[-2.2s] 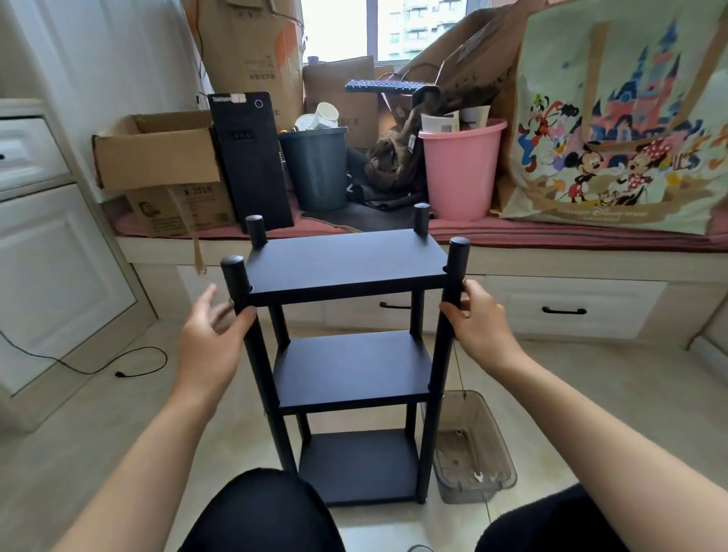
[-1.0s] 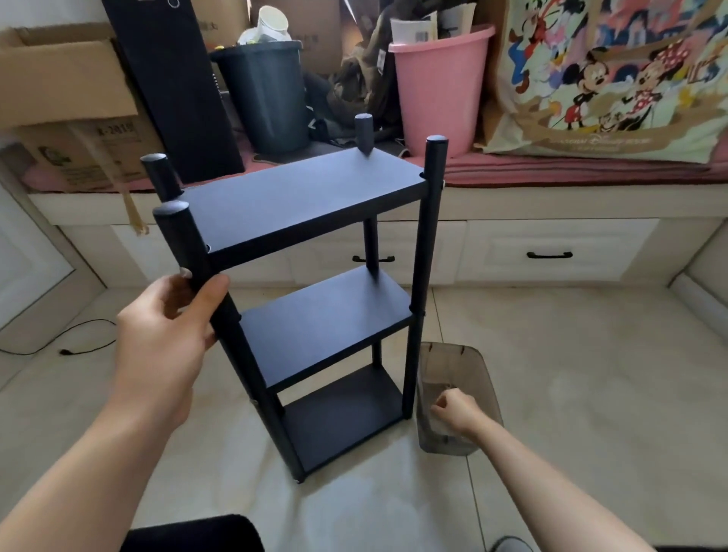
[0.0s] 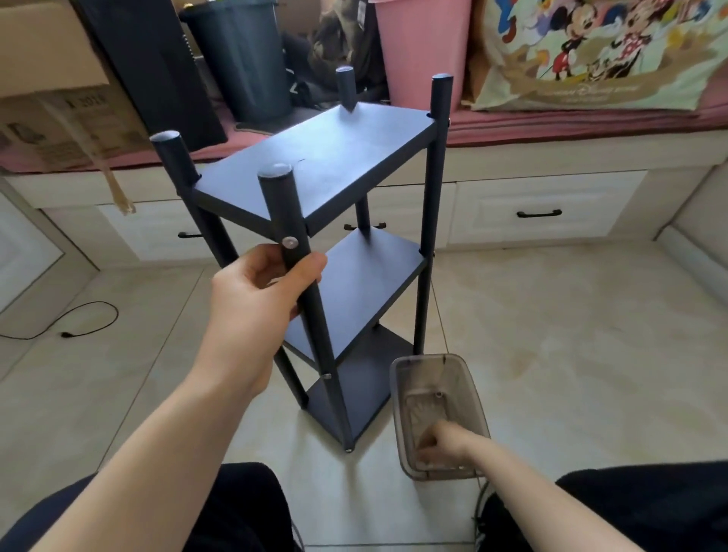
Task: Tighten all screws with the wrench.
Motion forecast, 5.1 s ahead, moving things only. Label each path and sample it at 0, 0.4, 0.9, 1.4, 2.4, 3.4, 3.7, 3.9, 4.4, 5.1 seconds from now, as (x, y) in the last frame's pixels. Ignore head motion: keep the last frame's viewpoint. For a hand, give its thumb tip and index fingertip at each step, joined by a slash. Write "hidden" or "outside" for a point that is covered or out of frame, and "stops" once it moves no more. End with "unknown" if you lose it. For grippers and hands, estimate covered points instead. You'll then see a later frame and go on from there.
black three-tier shelf rack: (336, 279) (350, 256) (400, 241) (409, 236) (377, 267) (352, 295) (352, 294) (353, 292) (348, 296) (255, 306)
small silver wrench: hidden hidden hidden hidden hidden (409, 320) (411, 293) (417, 284) (372, 255) (294, 205)
translucent gray plastic bin: (438, 414) (450, 418) (450, 418) (469, 412) (482, 395) (476, 410) stops
left hand: (318, 255)/(310, 251) (370, 268)/(367, 247) (438, 267)/(424, 249) (436, 275)/(438, 267) (422, 303)/(420, 298) (272, 298)/(280, 304) (270, 291)/(279, 298) (265, 277)/(269, 285) (274, 254)/(271, 268) (153, 209)/(150, 217)
right hand: (424, 457)/(435, 459) (442, 435)/(440, 439) (458, 431)/(454, 425) (469, 411)/(463, 410) (468, 346)/(465, 342) (405, 302)/(407, 288) (412, 272)/(407, 271) (407, 263)/(409, 232) (401, 253)/(395, 275) (308, 200)/(296, 217)

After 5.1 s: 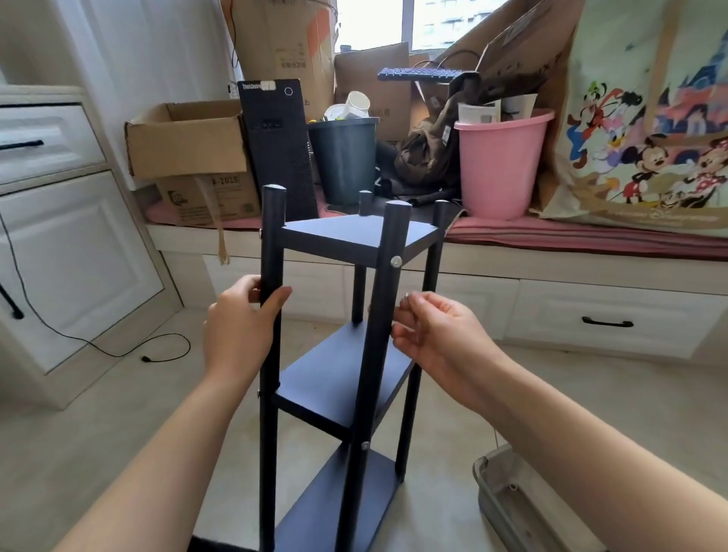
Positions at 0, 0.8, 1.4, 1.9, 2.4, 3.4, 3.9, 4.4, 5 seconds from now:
black three-tier shelf rack: (341, 373) (348, 346) (362, 356) (356, 352) (374, 359) (369, 366) (366, 368) (370, 371) (368, 373)
small silver wrench: (406, 303) (422, 267) (423, 281) (391, 262) (387, 254) (372, 248) (376, 249) (380, 250) (374, 251)
left hand: (285, 282)/(278, 286) (396, 340)/(399, 346) (380, 319)/(388, 341) (346, 314)/(356, 315) (357, 315)/(368, 314) (347, 316)/(361, 316) (344, 318)/(355, 314) (347, 318)/(363, 316) (346, 322)/(360, 320)
right hand: (407, 294)/(398, 308) (421, 235)/(409, 244) (427, 285)/(415, 284) (399, 275)/(385, 282) (394, 268)/(380, 278) (370, 256)/(361, 258) (354, 256)/(346, 259) (382, 260)/(373, 264) (375, 257)/(366, 264)

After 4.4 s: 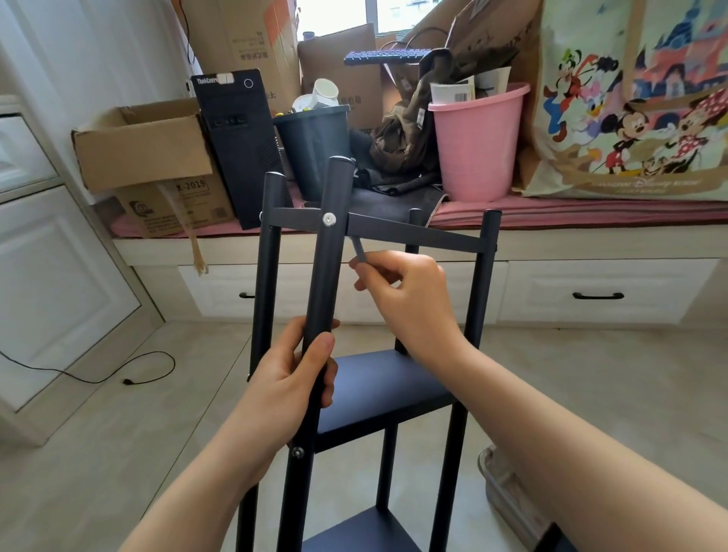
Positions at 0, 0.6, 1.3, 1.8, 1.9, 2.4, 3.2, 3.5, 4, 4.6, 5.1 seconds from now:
black three-tier shelf rack: (358, 387) (356, 390) (342, 393) (341, 393) (346, 394) (354, 395) (355, 394) (357, 393) (365, 400) (346, 394) (329, 384)
small silver wrench: (358, 249) (351, 250) (345, 254) (340, 256) (344, 257) (347, 255) (341, 263) (339, 266) (463, 306) (456, 291) (436, 286)
left hand: (328, 330)/(345, 326) (326, 334)/(342, 331) (309, 339)/(323, 341) (311, 348)/(323, 345) (313, 348)/(325, 347) (327, 343)/(337, 348) (316, 347)/(331, 346) (316, 342)/(328, 344) (334, 365)/(333, 355) (300, 351)/(306, 329) (243, 322)/(239, 323)
right hand: (361, 260)/(352, 266) (353, 257)/(344, 266) (313, 261)/(311, 260) (345, 269)/(335, 266) (350, 269)/(342, 266) (343, 267)/(341, 271) (325, 255)/(317, 249) (349, 279)/(344, 282) (465, 317)/(459, 325) (451, 306)/(446, 314) (436, 301)/(429, 310)

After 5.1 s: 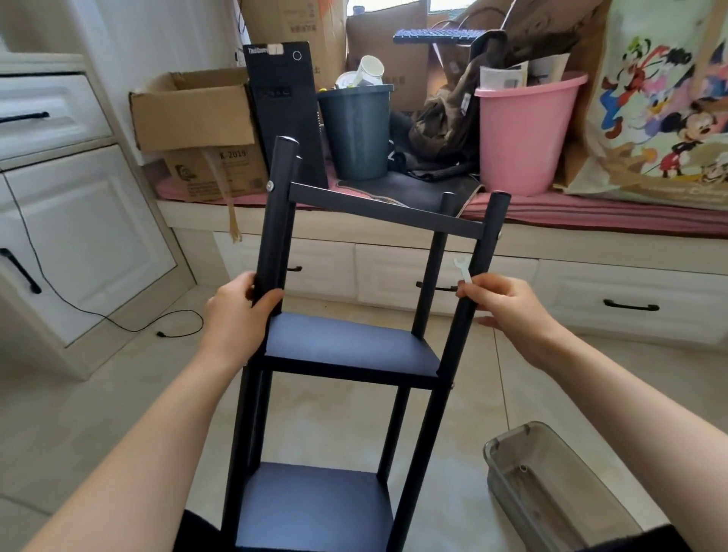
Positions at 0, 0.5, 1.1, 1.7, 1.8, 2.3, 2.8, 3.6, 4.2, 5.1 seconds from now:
black three-tier shelf rack: (350, 351) (365, 351) (383, 364) (382, 372) (379, 372) (374, 362) (389, 359) (403, 369) (394, 374) (411, 378)
small silver wrench: (464, 270) (457, 250) (443, 263) (370, 259) (370, 254) (408, 228) (400, 236) (408, 230) (385, 221) hidden
left hand: (276, 284)/(272, 284) (270, 291)/(273, 295) (285, 305)/(289, 299) (390, 352)/(400, 316) (389, 362)/(406, 323) (367, 306)/(373, 314) (378, 298)/(381, 323) (370, 295)/(379, 318) (361, 300)/(373, 322) (381, 308)/(386, 329)
right hand: (462, 284)/(454, 293) (457, 268)/(447, 277) (443, 284)/(434, 286) (377, 275)/(364, 274) (377, 271)/(361, 270) (402, 255)/(386, 257) (396, 254)/(386, 261) (411, 247)/(402, 252) (387, 231)/(377, 233) (382, 230)/(384, 250)

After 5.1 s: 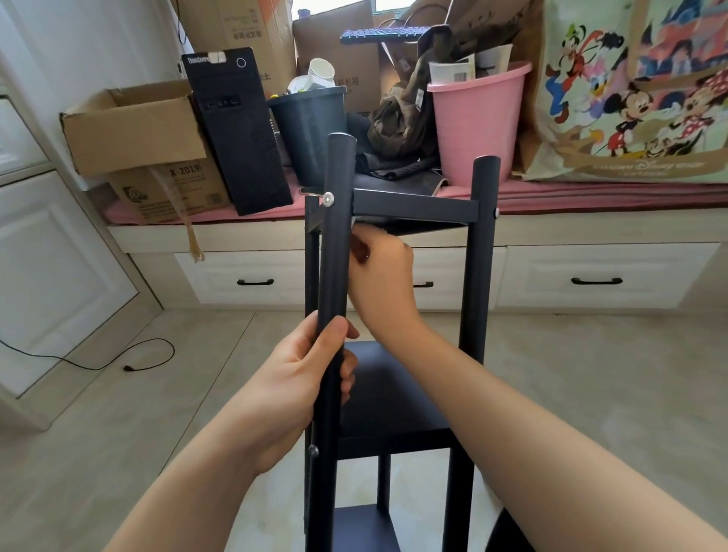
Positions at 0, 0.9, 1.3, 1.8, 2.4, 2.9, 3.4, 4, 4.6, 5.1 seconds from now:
black three-tier shelf rack: (387, 393) (389, 394) (388, 396) (389, 397) (390, 398) (397, 398) (402, 397) (398, 398) (393, 397) (390, 398)
small silver wrench: hidden (373, 233) (374, 228) (366, 223) (374, 229) (389, 229) (383, 227) (386, 245) (388, 264) (485, 253)
left hand: (346, 323)/(356, 342) (350, 316)/(362, 338) (350, 322)/(364, 339) (351, 327)/(364, 342) (357, 325)/(369, 339) (362, 324)/(373, 338) (367, 326)/(375, 341) (359, 332)/(372, 349) (352, 324)/(363, 338) (346, 319)/(358, 337)
right hand: (342, 238)/(346, 259) (375, 245)/(375, 276) (370, 239)/(363, 260) (355, 229)/(366, 262) (369, 240)/(368, 272) (391, 243)/(377, 263) (380, 237)/(371, 264) (364, 223)/(361, 256) (382, 283)/(379, 305) (459, 273)/(443, 286)

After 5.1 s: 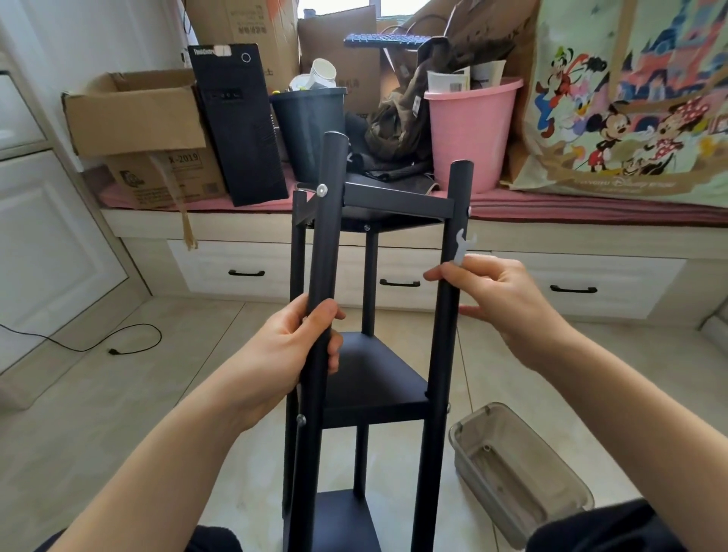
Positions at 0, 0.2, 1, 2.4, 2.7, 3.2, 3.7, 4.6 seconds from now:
black three-tier shelf rack: (370, 373) (369, 371) (374, 356) (342, 354) (355, 354) (360, 356) stops
small silver wrench: (462, 248) (459, 239) (440, 224) (357, 217) (355, 224) (387, 222) (369, 224) (361, 220)
left hand: (334, 300)/(344, 318) (336, 297)/(348, 312) (325, 274)/(326, 282) (360, 290)/(369, 298) (354, 291)/(367, 299) (335, 292)/(354, 302) (333, 299)/(355, 310) (334, 307)/(354, 318)
right hand: (438, 265)/(423, 276) (431, 258)/(417, 269) (411, 241)/(398, 252) (337, 239)/(324, 244) (341, 243)/(325, 247) (376, 243)/(361, 251) (374, 244)/(353, 261) (355, 228)/(345, 243)

